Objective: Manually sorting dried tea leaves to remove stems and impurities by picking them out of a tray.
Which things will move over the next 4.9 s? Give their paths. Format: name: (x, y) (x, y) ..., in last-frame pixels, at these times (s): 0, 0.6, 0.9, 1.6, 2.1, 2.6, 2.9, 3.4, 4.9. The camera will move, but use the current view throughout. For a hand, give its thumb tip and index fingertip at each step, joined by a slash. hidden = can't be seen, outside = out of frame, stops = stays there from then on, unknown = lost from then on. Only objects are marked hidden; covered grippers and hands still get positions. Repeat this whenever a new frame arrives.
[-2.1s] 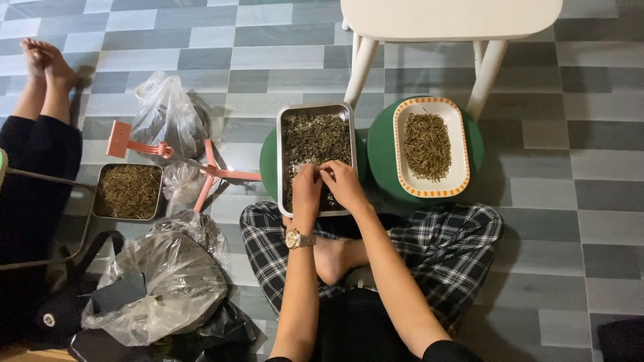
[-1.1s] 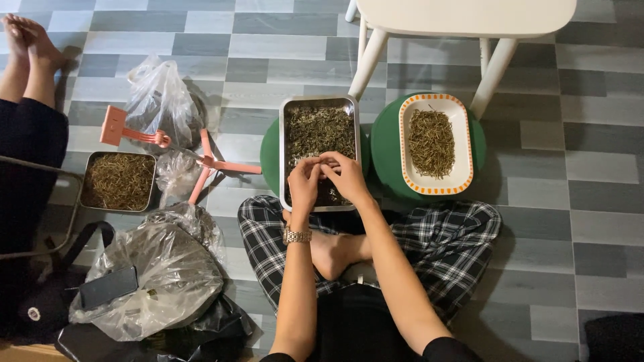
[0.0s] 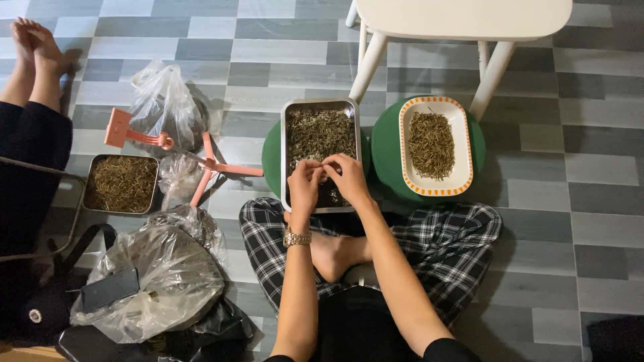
small pinch of dried tea stems: (322, 165) (327, 162) (328, 161) (326, 165) (324, 165) (333, 164) (340, 162) (330, 162) hidden
right hand: (325, 167)/(323, 165) (329, 162)/(329, 163) (330, 162)/(331, 163) (326, 168)/(328, 166) (327, 166)/(329, 167) (333, 163)/(335, 166) (338, 161)/(341, 165) (331, 163)/(329, 162) (323, 165)/(329, 163)

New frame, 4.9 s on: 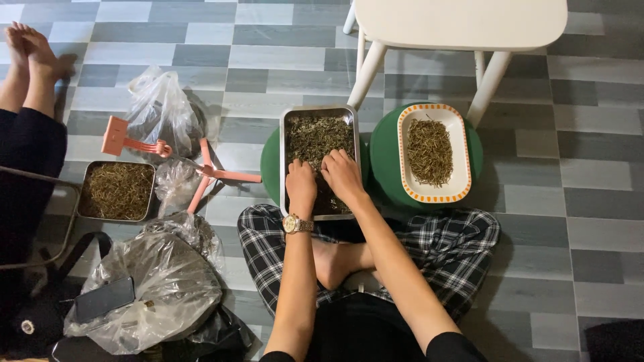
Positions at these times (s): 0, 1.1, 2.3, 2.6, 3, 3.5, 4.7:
right hand: (321, 172)/(327, 170) (323, 174)/(321, 168) (322, 170)/(321, 167) (324, 171)/(325, 169) (325, 171)/(324, 169) (328, 167)/(328, 165) (324, 156)/(328, 157)

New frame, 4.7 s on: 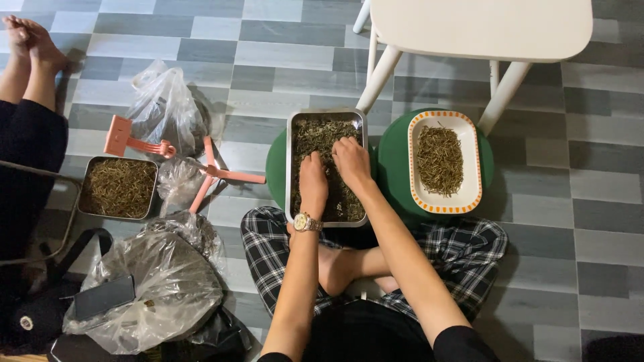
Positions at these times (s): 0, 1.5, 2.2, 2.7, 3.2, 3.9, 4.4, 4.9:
small pinch of dried tea stems: hidden (333, 170) (445, 162) (464, 165) (435, 169) (408, 170) (344, 171) (342, 173)
left hand: (323, 169)/(320, 167) (323, 170)/(321, 168) (414, 181)/(416, 179) (428, 179)/(425, 173) (337, 174)/(338, 171) (339, 172)/(336, 174) (342, 173)/(339, 174) (340, 177)/(338, 177)
right hand: (333, 155)/(338, 156) (337, 169)/(338, 168) (445, 161)/(449, 160) (463, 166)/(464, 165) (430, 169)/(430, 169) (403, 172)/(402, 171) (347, 174)/(348, 172) (344, 173)/(344, 175)

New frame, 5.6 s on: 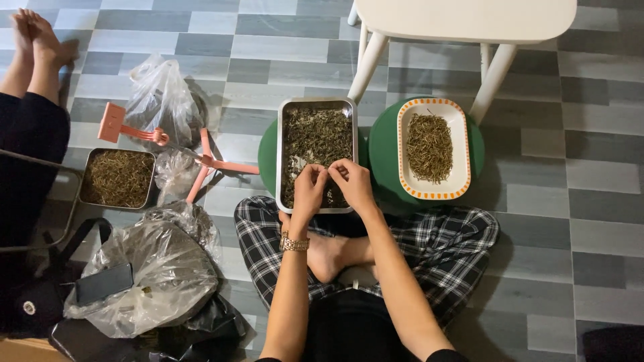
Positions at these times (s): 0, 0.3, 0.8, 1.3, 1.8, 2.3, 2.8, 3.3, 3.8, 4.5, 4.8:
small pinch of dried tea stems: (328, 169) (340, 166) (440, 155) (441, 161) (413, 162) (335, 179) (397, 164) (446, 160) (365, 172) (369, 173) (438, 162)
left hand: (324, 172)/(325, 173) (318, 168)/(318, 170) (320, 160)/(316, 159) (324, 163)/(321, 163) (329, 169)/(329, 167) (337, 186)/(333, 180) (305, 162)/(305, 161) (303, 161)/(304, 162) (323, 167)/(322, 172) (318, 175)/(316, 174) (312, 162)/(308, 160)
right hand: (330, 170)/(331, 171) (342, 166)/(340, 167) (437, 154)/(438, 156) (439, 162)/(442, 160) (407, 161)/(412, 165) (336, 181)/(340, 185) (395, 167)/(395, 163) (442, 164)/(445, 158) (366, 170)/(367, 170) (368, 172)/(368, 172) (436, 162)/(435, 162)

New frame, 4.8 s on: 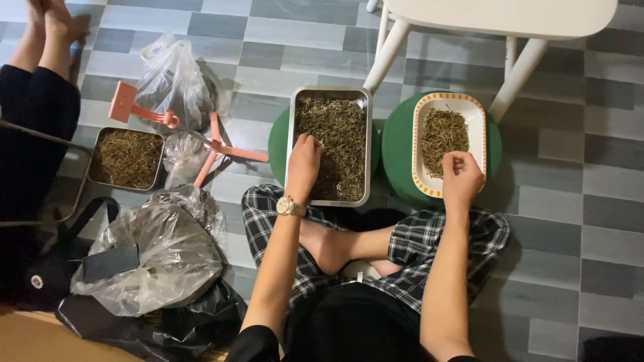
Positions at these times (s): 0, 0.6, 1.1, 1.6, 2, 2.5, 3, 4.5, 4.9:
small pinch of dried tea stems: (449, 157) (450, 159) (392, 163) (371, 173) (453, 152) (444, 158) (438, 158) (425, 159) (422, 159)
left hand: (320, 151)/(316, 149) (316, 154)/(314, 146) (332, 160)/(330, 154) (366, 175)/(365, 172) (351, 145)/(336, 110) (339, 145)/(339, 132) (336, 151)/(338, 147) (316, 146)/(328, 139) (328, 155)/(327, 146)
right hand: (447, 157)/(446, 157) (447, 159)/(448, 159) (388, 162)/(390, 163) (376, 173)/(376, 175) (451, 155)/(454, 152) (443, 158)/(441, 158) (435, 159)/(433, 160) (424, 160)/(423, 159) (420, 160)/(420, 159)

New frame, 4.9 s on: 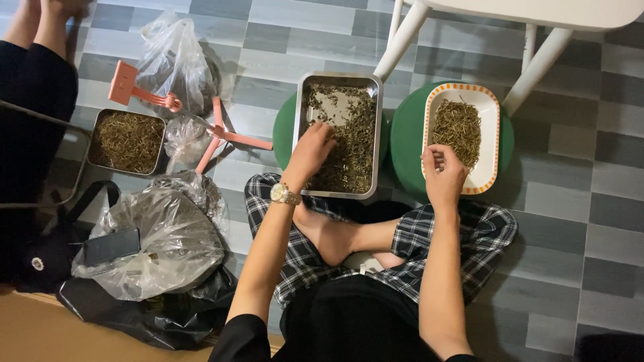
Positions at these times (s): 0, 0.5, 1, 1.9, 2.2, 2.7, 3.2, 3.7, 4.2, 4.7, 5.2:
small pinch of dried tea stems: (429, 150) (427, 152) (425, 152) (424, 151) (423, 152) (423, 152) (423, 152) (423, 153) (350, 149) (338, 150) (391, 151)
left hand: (332, 143)/(332, 133) (338, 147)/(333, 146) (335, 133)/(334, 131) (331, 138)/(329, 135) (333, 141)/(332, 139) (337, 143)/(337, 145) (333, 145)/(336, 145) (336, 137)/(335, 137) (337, 141)/(337, 139) (335, 159)/(336, 155) (321, 148)/(322, 147)
right hand: (427, 151)/(427, 151) (426, 152)/(426, 151) (424, 153)/(423, 151) (423, 153)/(422, 152) (422, 153)/(421, 152) (422, 152)/(421, 152) (422, 153)/(420, 153) (421, 153)/(420, 153) (352, 152)/(353, 147) (340, 152)/(340, 154) (393, 151)/(391, 147)

